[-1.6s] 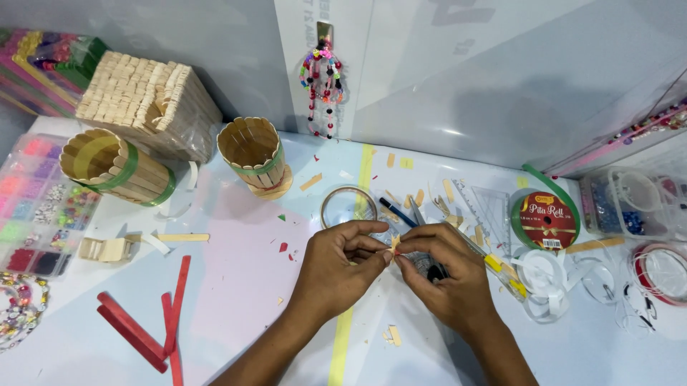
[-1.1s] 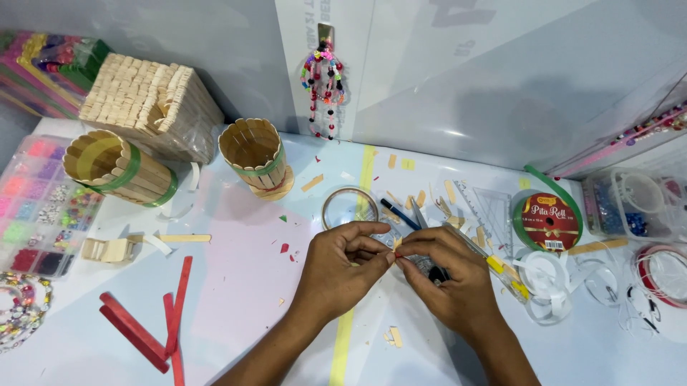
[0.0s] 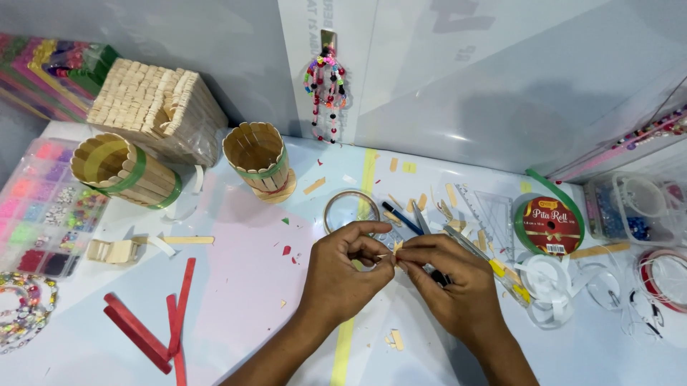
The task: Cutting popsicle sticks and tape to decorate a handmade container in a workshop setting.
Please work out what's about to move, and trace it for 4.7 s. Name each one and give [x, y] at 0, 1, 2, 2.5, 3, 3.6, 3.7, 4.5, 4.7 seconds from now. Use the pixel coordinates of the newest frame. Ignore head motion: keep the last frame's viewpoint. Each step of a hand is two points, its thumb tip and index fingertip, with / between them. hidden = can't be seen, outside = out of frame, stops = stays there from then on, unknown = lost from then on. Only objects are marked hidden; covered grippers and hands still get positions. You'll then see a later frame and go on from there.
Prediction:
small wooden star ornament with red center: [397, 250] [399, 251] [397, 249] [390, 249] [395, 248] [395, 251] [397, 250] [415, 231] [401, 221]
popsicle stick container with green and red bands and a base: [260, 161] [260, 161] [260, 161] [260, 161] [260, 161] [260, 161] [260, 161] [270, 160] [304, 180]
left hand: [389, 261]/[393, 233] [392, 256]/[392, 225] [394, 251]/[387, 221] [388, 251]/[380, 223] [394, 249]/[392, 251] [389, 246]/[389, 260] [390, 245]/[389, 257] [292, 180]/[245, 133] [318, 196]/[292, 150]
right hand: [400, 265]/[398, 255] [400, 257]/[400, 249] [407, 253]/[403, 232] [404, 250]/[398, 253] [408, 249]/[401, 252] [408, 251]/[404, 252] [409, 250]/[407, 253] [424, 238]/[425, 225] [411, 233]/[411, 223]

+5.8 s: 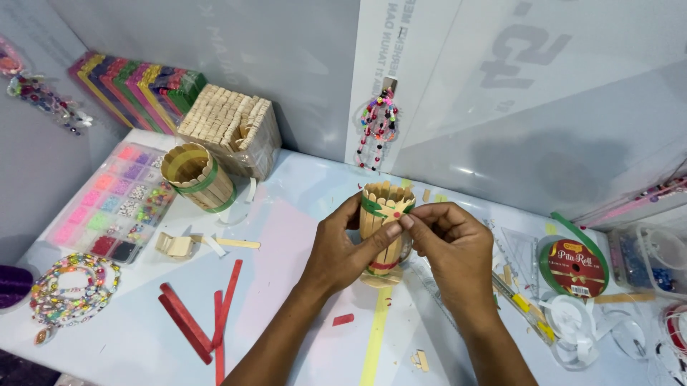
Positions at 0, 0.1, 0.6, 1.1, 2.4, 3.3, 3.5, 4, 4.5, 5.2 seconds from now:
small wooden star ornament with red center: [395, 212] [393, 212] [388, 214] [400, 213] [395, 215] [394, 213] [394, 213] [393, 213] [392, 212] [418, 232]
popsicle stick container with green and red bands and a base: [384, 228] [383, 228] [381, 228] [385, 228] [384, 229] [383, 227] [384, 227] [384, 228] [382, 226] [304, 180]
left hand: [403, 228]/[383, 190] [401, 225]/[383, 193] [392, 219]/[377, 194] [408, 239]/[384, 193] [400, 228]/[383, 195] [401, 237]/[382, 193] [401, 237]/[380, 193] [403, 235]/[382, 192] [399, 236]/[377, 187] [338, 196]/[260, 145]
right hand: [403, 219]/[410, 215] [402, 222]/[408, 217] [443, 206]/[438, 201] [410, 225]/[411, 219] [403, 224]/[410, 220] [402, 224]/[409, 220] [403, 225]/[410, 221] [404, 223]/[406, 221] [405, 222]/[407, 220] [430, 242]/[429, 243]

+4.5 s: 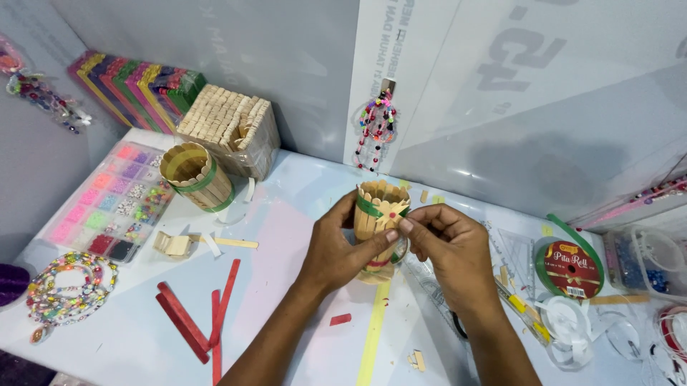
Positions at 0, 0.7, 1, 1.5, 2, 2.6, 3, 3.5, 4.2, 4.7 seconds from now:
small wooden star ornament with red center: [391, 213] [416, 232] [385, 296] stops
popsicle stick container with green and red bands and a base: [380, 226] [303, 181] stops
roll of white double-sided tape: [399, 249] [399, 249] [399, 249] [389, 233] [411, 236] [412, 230] [420, 231] [422, 233] [415, 227] [416, 228]
black-handled scissors: [457, 320] [457, 320] [457, 320] [457, 320] [457, 320] [457, 320] [463, 283] [474, 285] [436, 308] [428, 301]
left hand: [397, 236]/[375, 188] [336, 196]/[260, 146] [323, 203]/[271, 169] [364, 211]/[371, 208] [390, 238]/[400, 227] [392, 240]/[396, 236] [390, 235]/[396, 233] [394, 234]/[398, 233] [387, 230]/[392, 231] [388, 231]/[392, 233]
right hand: [403, 223]/[405, 221] [427, 242]/[427, 244] [399, 304]/[399, 300] [395, 257]/[390, 252] [435, 241]/[422, 238] [430, 230]/[417, 224] [465, 303]/[472, 284] [473, 317]/[477, 293] [439, 344]/[428, 314] [434, 329]/[421, 305]

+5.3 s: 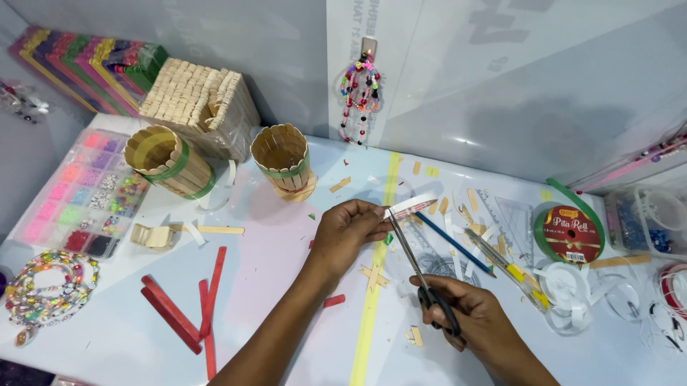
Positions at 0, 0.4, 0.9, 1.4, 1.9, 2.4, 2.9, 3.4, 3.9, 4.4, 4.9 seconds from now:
roll of white double-sided tape: [411, 206] [421, 214] [423, 215] [422, 215] [422, 213] [414, 202] [396, 191] [397, 196] [397, 196] [414, 182] [410, 198]
black-handled scissors: [422, 279] [421, 272] [423, 271] [423, 272] [422, 272] [419, 266] [449, 278] [472, 261] [461, 219] stops
left hand: [382, 212]/[384, 215] [391, 221]/[395, 225] [392, 222]/[396, 227] [393, 223]/[396, 226] [393, 223]/[398, 226] [389, 222]/[391, 227] [386, 221]/[387, 222] [391, 223]/[392, 226] [389, 222]/[392, 224] [366, 199]/[372, 203] [363, 193]/[384, 205]
right hand: [428, 305]/[415, 279] [428, 299]/[414, 273] [429, 300]/[417, 271] [429, 300]/[417, 273] [427, 304]/[415, 273] [419, 304]/[419, 263] [452, 310]/[445, 272] [465, 285]/[465, 253] [452, 244]/[444, 226] [408, 205]/[404, 198] [399, 206]/[397, 202]

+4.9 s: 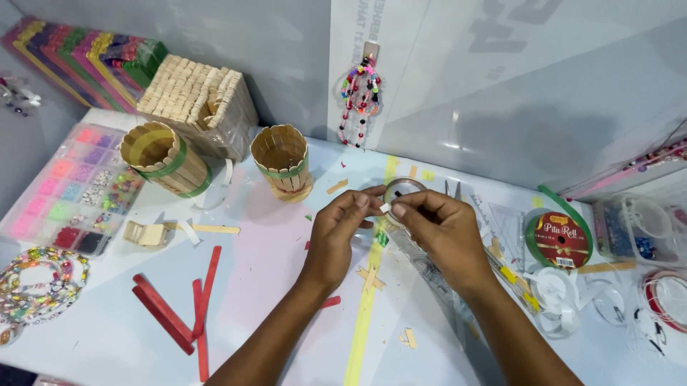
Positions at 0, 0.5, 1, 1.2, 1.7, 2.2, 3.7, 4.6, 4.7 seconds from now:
small wooden star ornament with red center: [370, 278] [370, 278] [370, 278] [375, 279] [374, 278] [393, 258] [422, 239] stops
small piece of white tape: [385, 207] [409, 217] [423, 244] [415, 250] [379, 279] [412, 239] [422, 240] stops
left hand: [363, 195]/[383, 208] [376, 224]/[384, 206] [352, 277]/[361, 276] [350, 278]/[356, 278] [353, 274]/[358, 275] [385, 239]/[385, 223] [415, 247]/[419, 245] stops
right hand: [396, 209]/[395, 205] [414, 219]/[411, 218] [429, 251]/[426, 250] [419, 258]/[418, 256] [382, 291]/[383, 270] [402, 269]/[413, 247] [424, 250]/[423, 249] stops

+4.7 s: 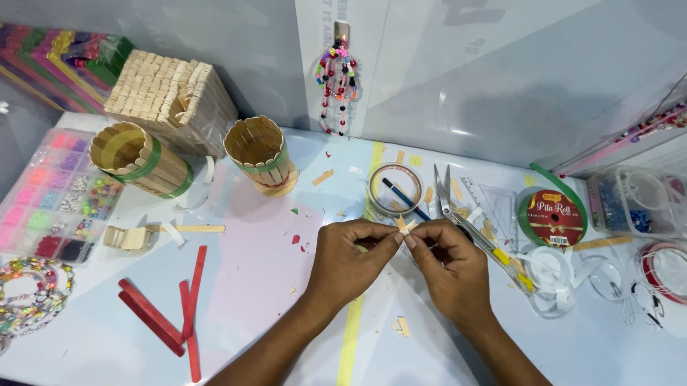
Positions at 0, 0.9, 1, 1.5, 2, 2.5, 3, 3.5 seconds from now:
small piece of white tape: [408, 227] [406, 229] [406, 229] [409, 230] [415, 231] [420, 232] stops

